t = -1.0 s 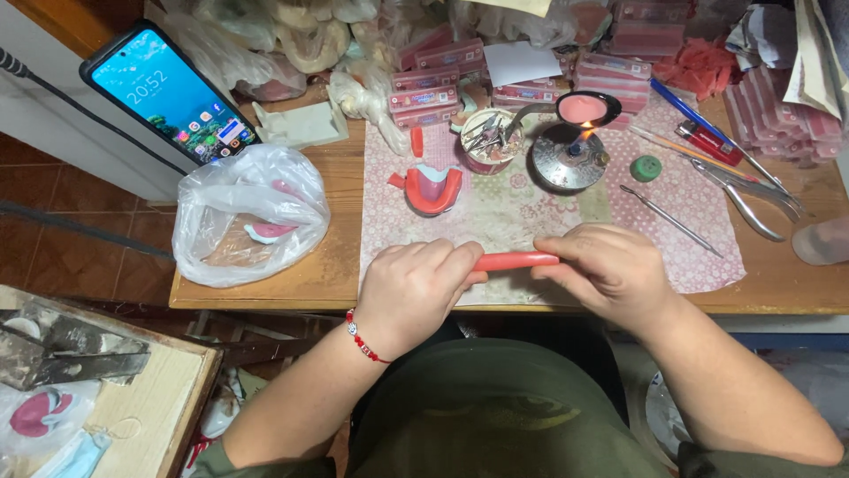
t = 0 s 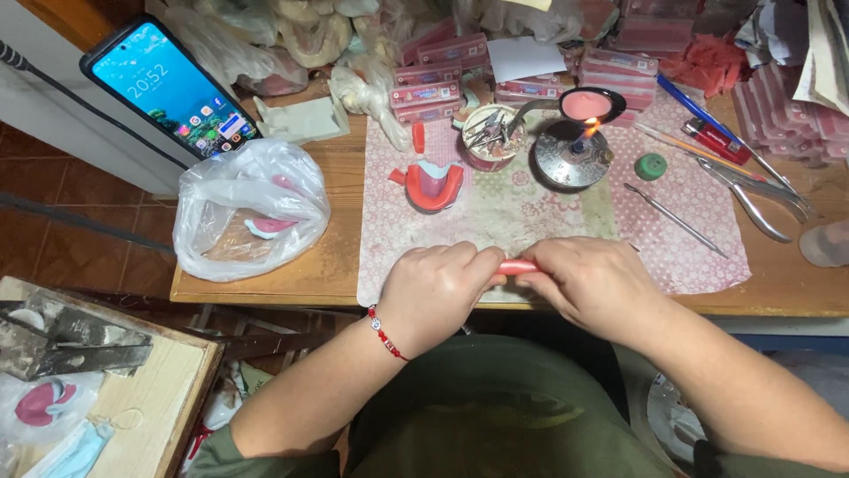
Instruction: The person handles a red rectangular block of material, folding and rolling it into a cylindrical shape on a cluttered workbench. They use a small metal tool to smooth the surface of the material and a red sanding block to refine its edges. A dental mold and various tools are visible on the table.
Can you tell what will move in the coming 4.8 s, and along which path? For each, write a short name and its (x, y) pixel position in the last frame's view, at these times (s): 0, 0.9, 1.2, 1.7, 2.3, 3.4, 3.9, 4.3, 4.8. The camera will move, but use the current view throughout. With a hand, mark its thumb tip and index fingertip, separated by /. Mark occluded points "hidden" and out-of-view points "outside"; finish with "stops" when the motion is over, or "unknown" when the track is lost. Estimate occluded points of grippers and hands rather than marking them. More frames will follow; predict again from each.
red wax roll: (515, 267) (502, 267) (500, 271) (501, 263) (507, 261) (517, 240) (521, 239) (531, 209) (469, 261)
left hand: (504, 272)/(494, 259) (494, 275)/(490, 265) (493, 279)/(484, 271) (482, 276)/(484, 255) (481, 278)/(467, 260) (418, 306)/(404, 258) (266, 318)/(202, 303) (273, 306)/(249, 349) (465, 274)/(464, 241)
right hand: (520, 277)/(525, 262) (510, 273)/(507, 253) (522, 270)/(523, 260) (535, 271)/(536, 250) (539, 275)/(543, 252) (539, 256)/(539, 234) (546, 250)/(544, 232) (556, 230)/(554, 213) (479, 266)/(475, 247)

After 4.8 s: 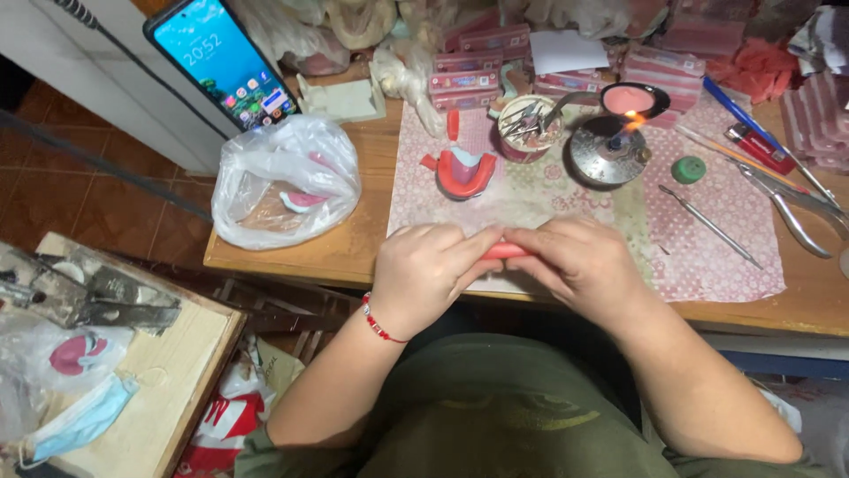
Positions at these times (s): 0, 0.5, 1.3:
left hand: (497, 262)/(499, 229) (478, 264)/(483, 240) (467, 262)/(462, 237)
right hand: (511, 255)/(509, 236) (508, 263)/(514, 244) (524, 264)/(529, 236)

